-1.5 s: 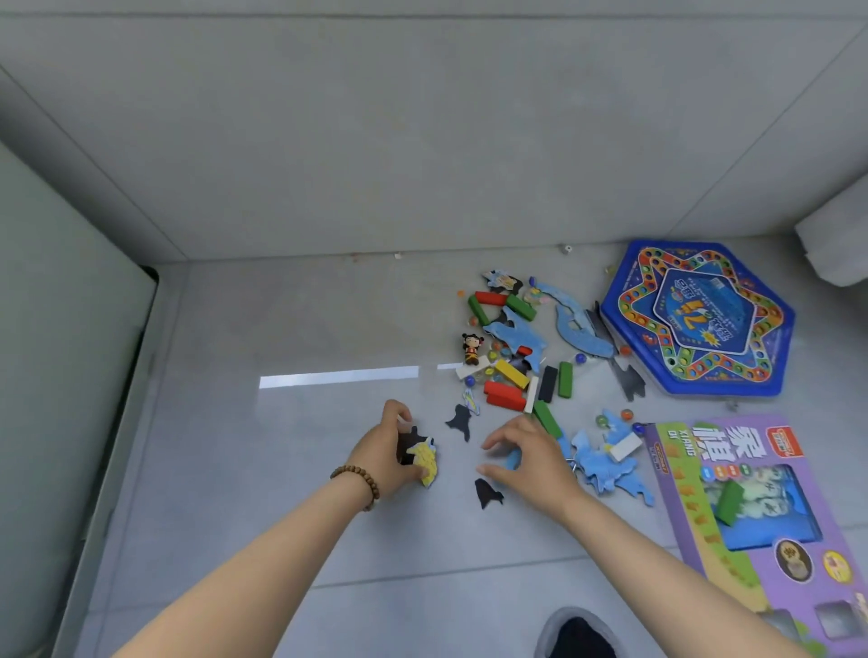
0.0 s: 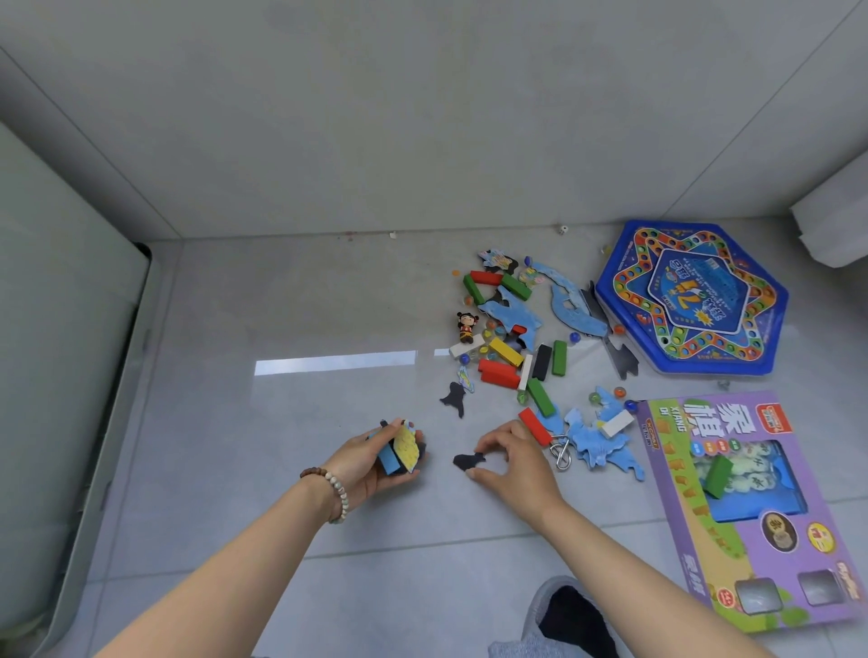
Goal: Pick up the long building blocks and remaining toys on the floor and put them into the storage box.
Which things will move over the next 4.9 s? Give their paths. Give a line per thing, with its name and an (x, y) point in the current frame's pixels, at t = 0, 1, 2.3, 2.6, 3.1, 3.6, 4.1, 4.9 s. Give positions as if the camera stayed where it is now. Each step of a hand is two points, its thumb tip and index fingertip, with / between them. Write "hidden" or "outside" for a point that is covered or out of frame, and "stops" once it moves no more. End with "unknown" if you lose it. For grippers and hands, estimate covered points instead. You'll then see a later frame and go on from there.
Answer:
bunch of small flat puzzle pieces: (404, 449) (385, 422) (409, 427) (419, 410) (410, 404) (414, 402) (410, 407) (392, 397)
small blue block: (389, 461) (361, 419) (389, 426) (395, 402) (387, 398) (393, 395) (389, 402) (369, 391)
black pointed puzzle piece: (454, 397) (450, 421) (433, 406) hidden hidden hidden hidden hidden
left hand: (403, 420)/(416, 428) (394, 415)/(397, 407) (395, 393)/(419, 416) (424, 397)/(432, 391) (417, 391)/(424, 389) (420, 390)/(424, 380) (418, 399)/(421, 395) (399, 385)/(404, 382)
right hand: (468, 472)/(474, 452) (447, 399)/(460, 387) (438, 398)/(451, 391) (493, 387)/(496, 379) (467, 372)/(468, 360) (535, 378)/(534, 377) (517, 395)/(520, 389) (437, 370)/(444, 374)

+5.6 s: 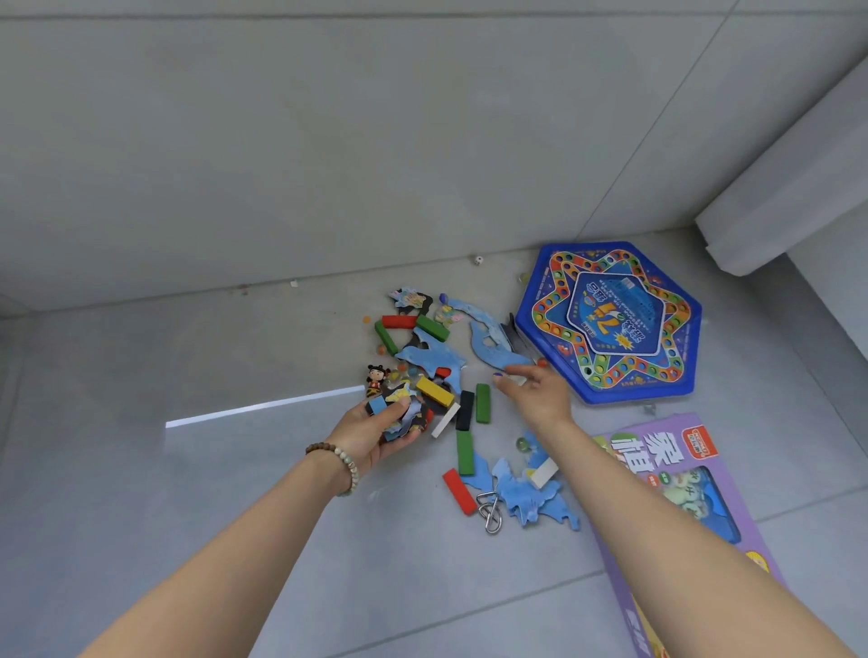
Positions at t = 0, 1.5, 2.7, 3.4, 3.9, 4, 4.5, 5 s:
bunch of small flat puzzle pieces: (399, 412) (428, 394) hidden hidden hidden hidden hidden hidden
small blue block: (376, 404) (404, 387) hidden hidden hidden hidden hidden hidden
cartoon mouse figure: (377, 379) (377, 379) (377, 379) (377, 379) (377, 379) (377, 379) (373, 376) (345, 404)
left hand: (408, 399)/(411, 398) (436, 384)/(435, 379) unknown
right hand: (493, 375)/(501, 370) (533, 377)/(535, 374) outside (185, 324)/(250, 244) (491, 391)/(509, 372) (469, 394)/(485, 386) (450, 404)/(468, 403) (446, 409)/(451, 398)

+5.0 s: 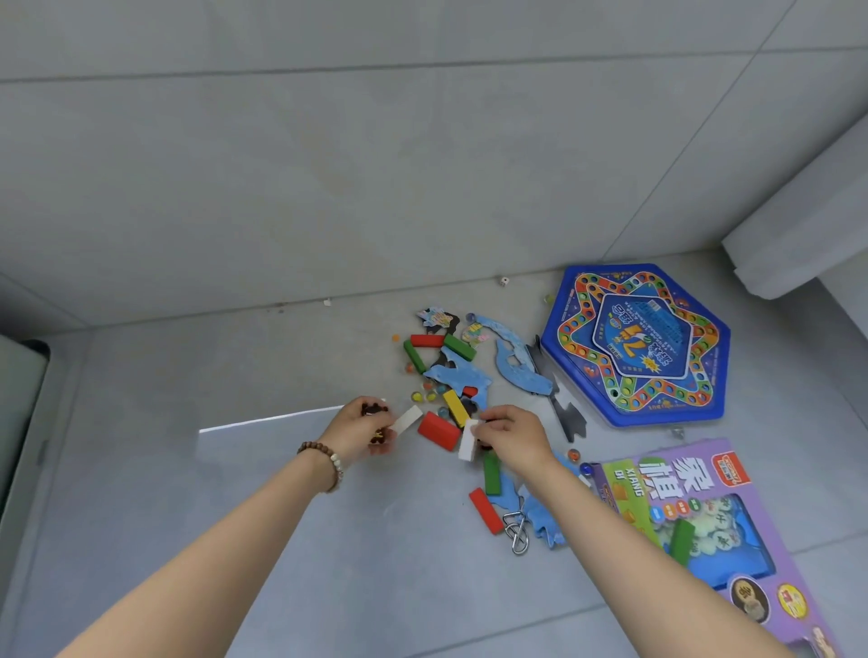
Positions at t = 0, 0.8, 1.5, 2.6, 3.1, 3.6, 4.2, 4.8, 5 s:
cartoon mouse figure: (376, 421) (367, 431) (358, 431) (356, 403) outside hidden hidden hidden hidden
white long block: (406, 419) (396, 432) (386, 417) (377, 399) outside hidden hidden hidden hidden
white long block: (468, 440) (480, 431) (474, 433) (504, 401) outside hidden hidden hidden hidden
wide red block: (439, 431) (439, 430) (442, 419) (487, 395) outside hidden hidden hidden hidden
yellow long block: (456, 407) (456, 407) (456, 407) (455, 382) outside hidden hidden hidden hidden
left hand: (397, 416)/(391, 407) (394, 439)/(384, 429) (388, 427)/(384, 422) (391, 388)/(391, 400) outside unknown
right hand: (473, 428)/(477, 418) (438, 436)/(447, 420) (438, 425)/(443, 412) (454, 397)/(468, 399) outside unknown

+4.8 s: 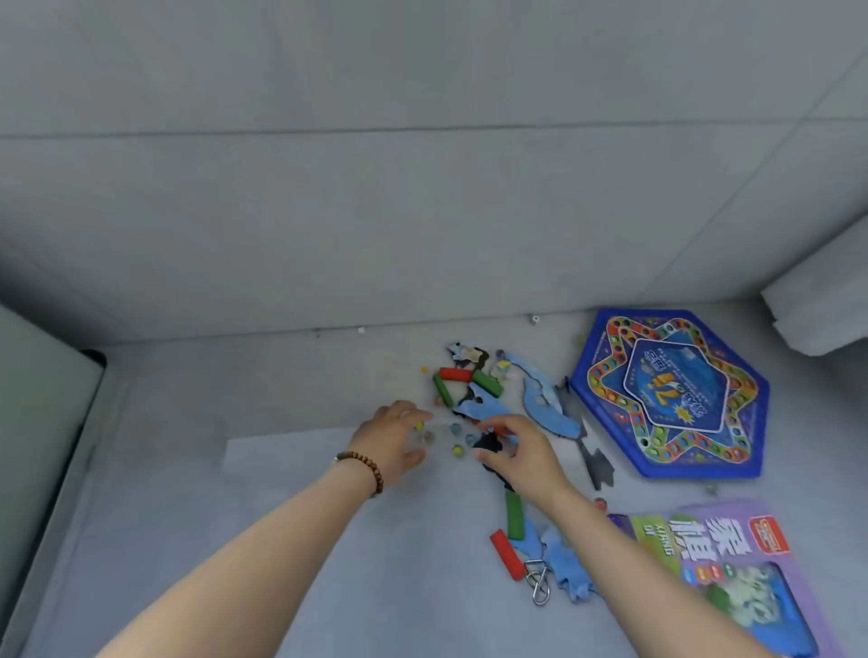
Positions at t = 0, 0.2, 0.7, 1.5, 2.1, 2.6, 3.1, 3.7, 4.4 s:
green long block: (442, 391) (442, 391) (442, 391) (442, 391) (442, 391) (442, 391) (451, 390) (422, 372) outside
left hand: (425, 447)/(431, 410) (431, 444)/(435, 429) (407, 439)/(415, 437) (408, 406)/(411, 430) (443, 394)/(437, 388) (428, 365)/(432, 388) (453, 365)/(433, 395) (419, 356)/(408, 380) outside
right hand: (473, 453)/(478, 428) (457, 452)/(463, 433) (450, 453)/(450, 439) (445, 432)/(446, 416) (455, 419)/(459, 414) (492, 378)/(491, 376) (498, 348)/(506, 343) (477, 340)/(471, 348) outside

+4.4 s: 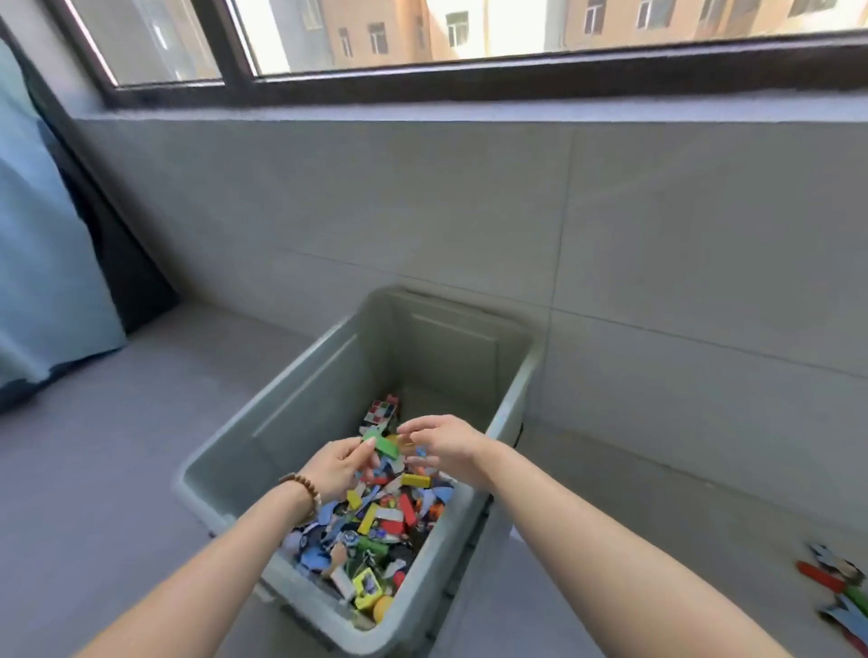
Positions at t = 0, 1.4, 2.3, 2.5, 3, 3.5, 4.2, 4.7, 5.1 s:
jagged blue puzzle piece: (862, 635) (862, 635) outside outside (863, 646) outside outside outside outside
left hand: (374, 438)/(375, 468) outside/(859, 597) outside/(845, 604) (864, 643)/(838, 604) (845, 616)/(826, 604) (845, 626)/(821, 611) (853, 631)/(847, 631) outside outside
right hand: (413, 443)/(395, 439) outside outside outside outside outside outside outside outside

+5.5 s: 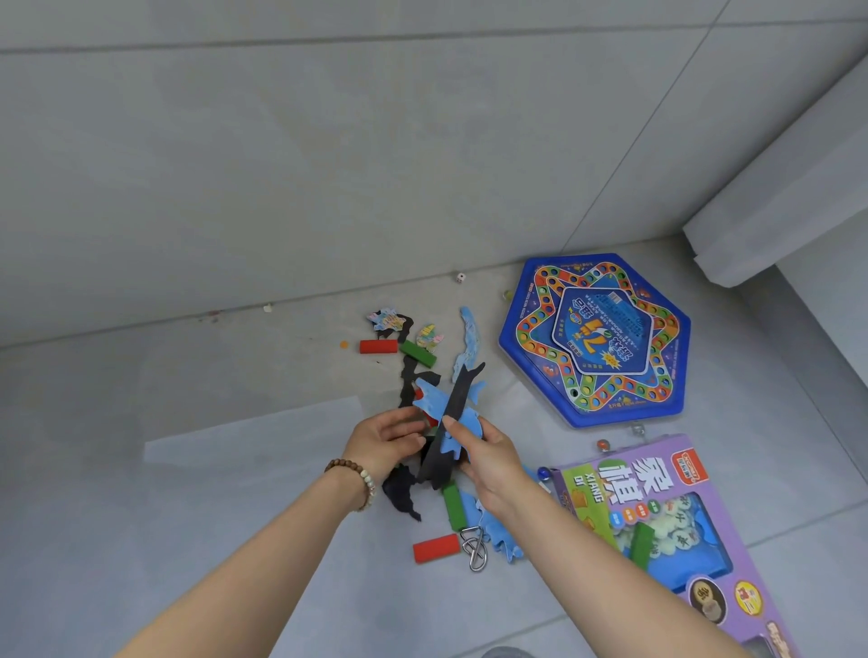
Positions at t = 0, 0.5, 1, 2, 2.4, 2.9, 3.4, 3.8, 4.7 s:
red long block: (378, 346) (378, 346) (378, 346) (378, 346) (378, 346) (378, 346) (382, 345) (397, 322) (401, 349)
green long block: (454, 506) (454, 506) (454, 506) (454, 506) (463, 505) (405, 366) (366, 344) (369, 332) (389, 350)
black long block: (442, 443) (442, 443) (442, 443) (458, 499) (474, 498) (395, 374) (358, 317) (364, 297) (396, 319)
red long block: (427, 401) (427, 401) (434, 406) hidden hidden (399, 372) (360, 331) (366, 315) hidden
jagged blue puzzle piece: (450, 407) (504, 392) (509, 396) (521, 391) (524, 395) (516, 388) (506, 380) (512, 375) (500, 370)
long black flat piece: (449, 425) (500, 408) (506, 412) (520, 408) (522, 411) (512, 402) (503, 396) (509, 393) (496, 385)
left hand: (420, 444)/(417, 413) (439, 468)/(428, 433) (427, 456)/(450, 431) (430, 514)/(442, 497) (457, 502)/(462, 479) (416, 383)/(420, 366) (397, 342)/(382, 328) (403, 318)/(393, 326) (417, 360)/(411, 335)
right hand: (441, 420)/(441, 412) (496, 401)/(494, 392) (502, 405)/(501, 394) (514, 401)/(515, 390) (516, 405)/(514, 394) (509, 395)/(502, 381) (499, 388)/(491, 379) (507, 385)/(500, 376) (494, 376)/(489, 367)

